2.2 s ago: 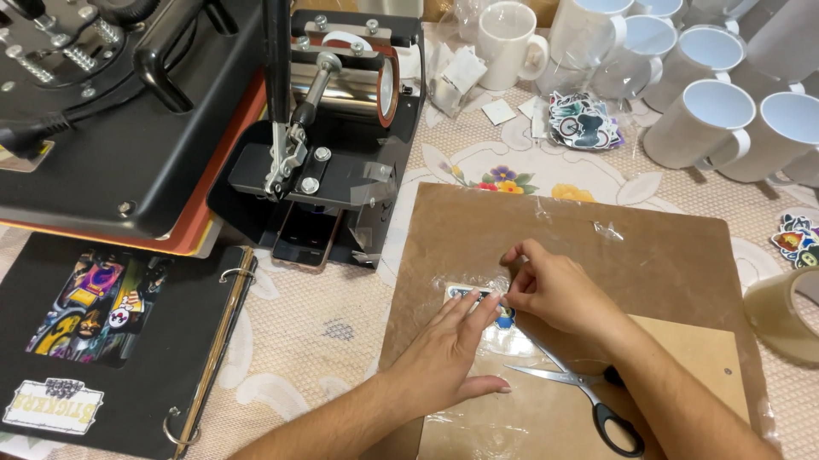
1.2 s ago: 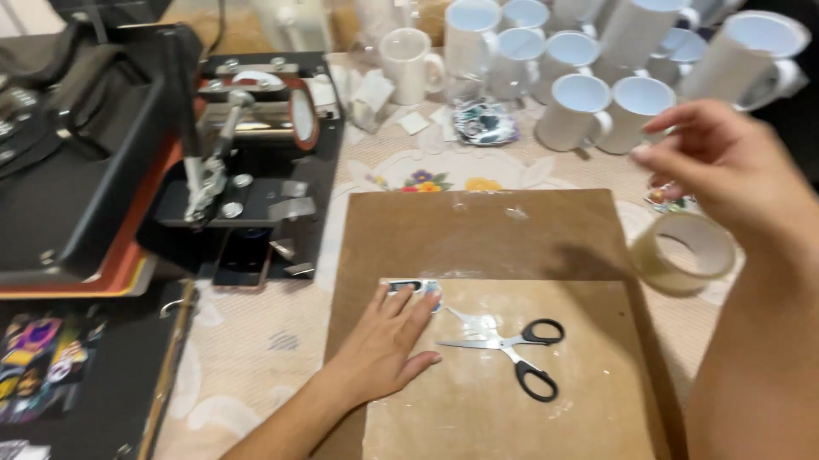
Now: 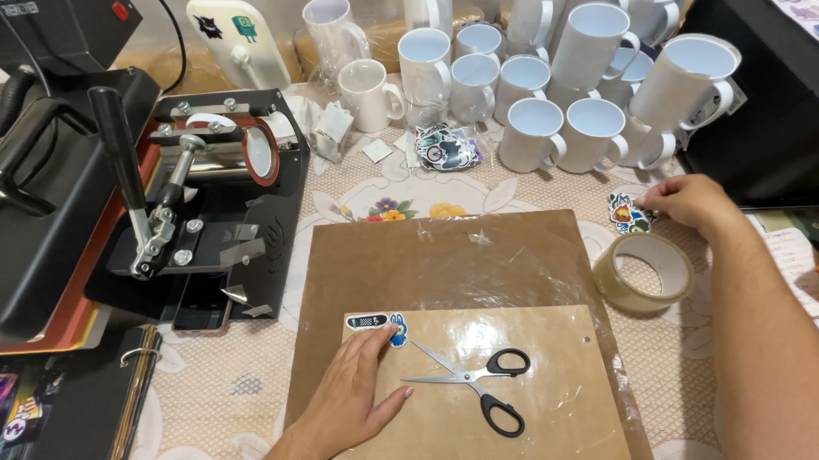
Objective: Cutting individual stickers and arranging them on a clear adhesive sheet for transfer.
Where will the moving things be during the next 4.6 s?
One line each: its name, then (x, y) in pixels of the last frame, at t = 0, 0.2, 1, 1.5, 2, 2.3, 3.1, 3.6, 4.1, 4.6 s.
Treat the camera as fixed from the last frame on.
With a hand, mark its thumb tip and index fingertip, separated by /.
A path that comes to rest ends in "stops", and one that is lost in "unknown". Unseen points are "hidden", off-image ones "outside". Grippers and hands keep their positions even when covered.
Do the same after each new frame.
purple bunny sticker: hidden (661, 179) (512, 418) (503, 440) outside outside outside (429, 319) (427, 335) (425, 331)
left hand: (409, 389)/(393, 326) (397, 378)/(393, 334) (502, 455)/(501, 444) outside/(498, 459) outside outside (476, 448)/(470, 407) (439, 436)/(436, 369) (427, 418)/(411, 372) (424, 416)/(412, 347)
right hand: (635, 203)/(648, 208) (675, 167)/(675, 166) (554, 458)/(542, 435) outside/(545, 444) outside outside outside (433, 307)/(432, 295) (427, 324)/(429, 311) (424, 325)/(424, 305)

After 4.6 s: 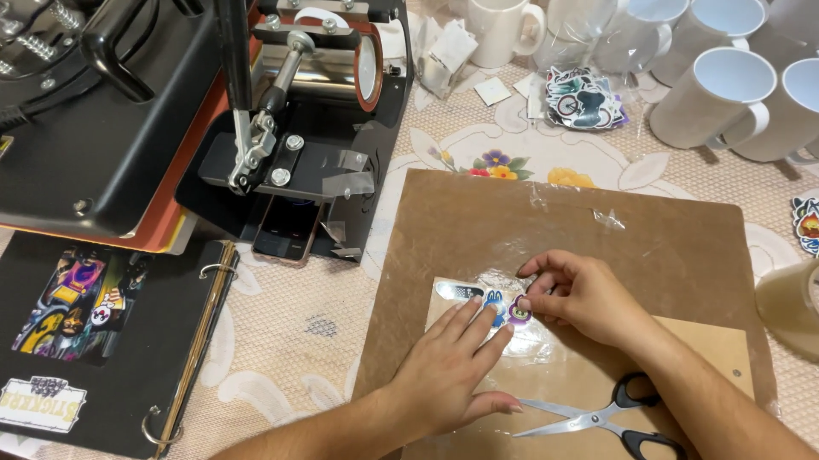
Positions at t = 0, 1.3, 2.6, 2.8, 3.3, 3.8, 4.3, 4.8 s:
left hand: (519, 409)/(509, 327) (494, 346)/(475, 282) (467, 315)/(477, 299) (461, 314)/(450, 262) (499, 371)/(493, 329) (500, 371)/(493, 330) (498, 369)/(501, 326) (497, 369)/(503, 326)
right hand: (521, 304)/(522, 281) (520, 334)/(529, 298) (514, 330)/(534, 312) (517, 329)/(527, 309) (515, 326)/(519, 311) (508, 316)/(517, 329) (504, 309)/(520, 320) (510, 304)/(522, 315)

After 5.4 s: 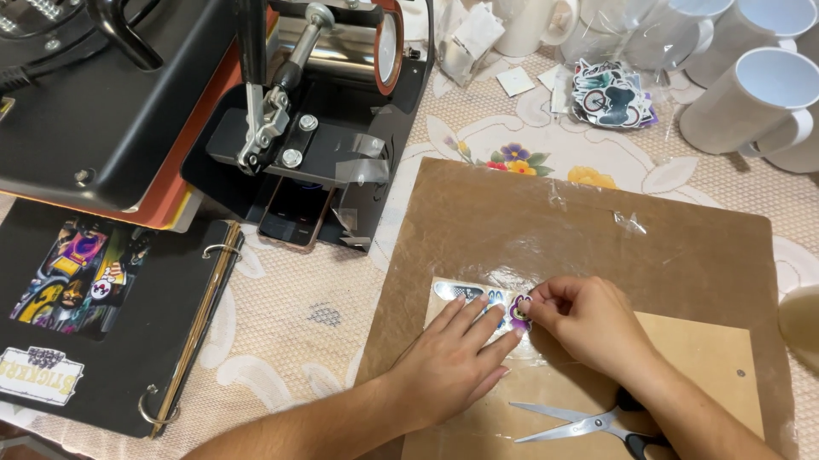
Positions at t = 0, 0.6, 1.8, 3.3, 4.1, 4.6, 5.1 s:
thin clear tape scrap: (555, 194) (555, 194) (555, 194) (560, 187) (560, 194) (559, 198) (662, 119)
left hand: (506, 369)/(516, 332) (506, 370)/(515, 330) (505, 367)/(514, 325) (568, 267)/(529, 150) (564, 259)/(529, 153) (563, 260)/(530, 156) (565, 254)/(538, 161)
right hand: (524, 302)/(535, 320) (522, 300)/(545, 294) (660, 273)/(675, 236) (559, 190)/(554, 173) (563, 220)/(560, 200) (557, 210)/(558, 192) (673, 131)/(665, 120)

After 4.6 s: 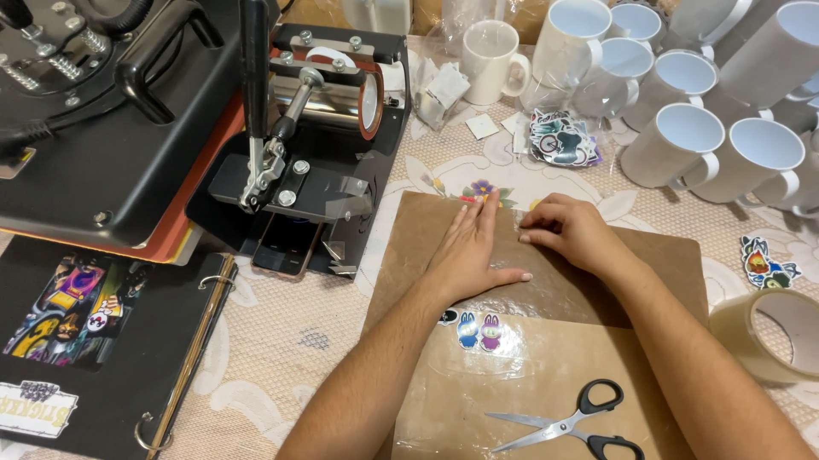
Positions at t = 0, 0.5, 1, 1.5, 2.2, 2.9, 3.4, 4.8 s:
thin clear tape scrap: (522, 227) (601, 161) (573, 232) (608, 243) (670, 262) (673, 254) (675, 247) hidden
left hand: (527, 282)/(494, 192) (529, 278)/(501, 197) (532, 278)/(503, 199) (533, 278)/(504, 199) (533, 279)/(503, 201) (534, 277)/(505, 200) (533, 276)/(503, 199) (617, 385)/(568, 275)
right hand: (521, 239)/(521, 222) (611, 170)/(605, 161) (583, 255)/(568, 228) (663, 255)/(664, 241) (687, 272)/(713, 241) (662, 285)/(673, 243) (689, 255)/(710, 230) (589, 334)/(555, 275)

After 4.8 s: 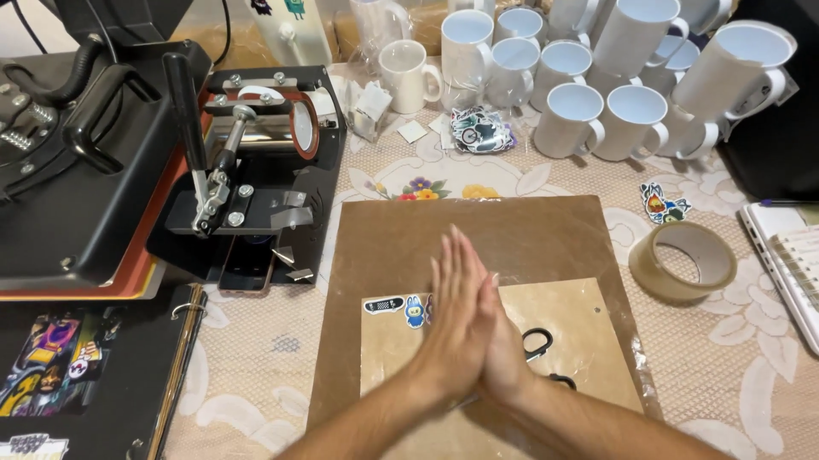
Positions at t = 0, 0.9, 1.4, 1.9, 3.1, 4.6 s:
left hand: (493, 306)/(469, 237) (430, 325)/(416, 280) (412, 306)/(408, 258) (476, 263)/(463, 182) (474, 218)/(468, 213) (268, 320)/(271, 299)
right hand: (487, 279)/(462, 240) (513, 169)/(506, 161) (606, 130)/(593, 167) (479, 275)/(471, 232) (602, 153)/(594, 146) (512, 319)/(508, 303)

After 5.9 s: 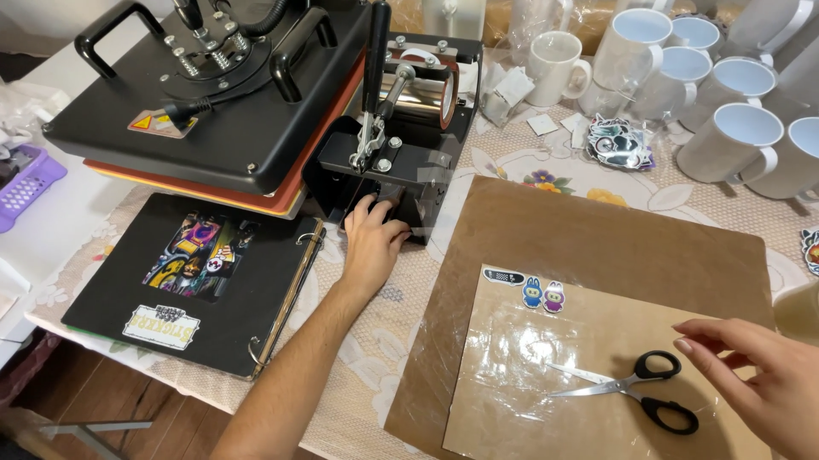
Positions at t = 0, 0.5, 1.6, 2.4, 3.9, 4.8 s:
black-handled scissors: (619, 385) (619, 385) (681, 398) (723, 379) (741, 351) (767, 344)
short strip of clear tape: (392, 212) hidden (700, 305) (716, 326) (710, 269) (686, 260)
left hand: (407, 234)/(409, 232) (442, 298)/(451, 290) (694, 301)/(697, 310) (700, 319)/(705, 321) (713, 310)/(737, 297) (680, 296)/(687, 271)
right hand: (686, 346)/(677, 334) (771, 353)/(768, 332) (694, 420)/(666, 371) (713, 426)/(692, 426) (706, 349)/(721, 354) (783, 344)/(768, 344)

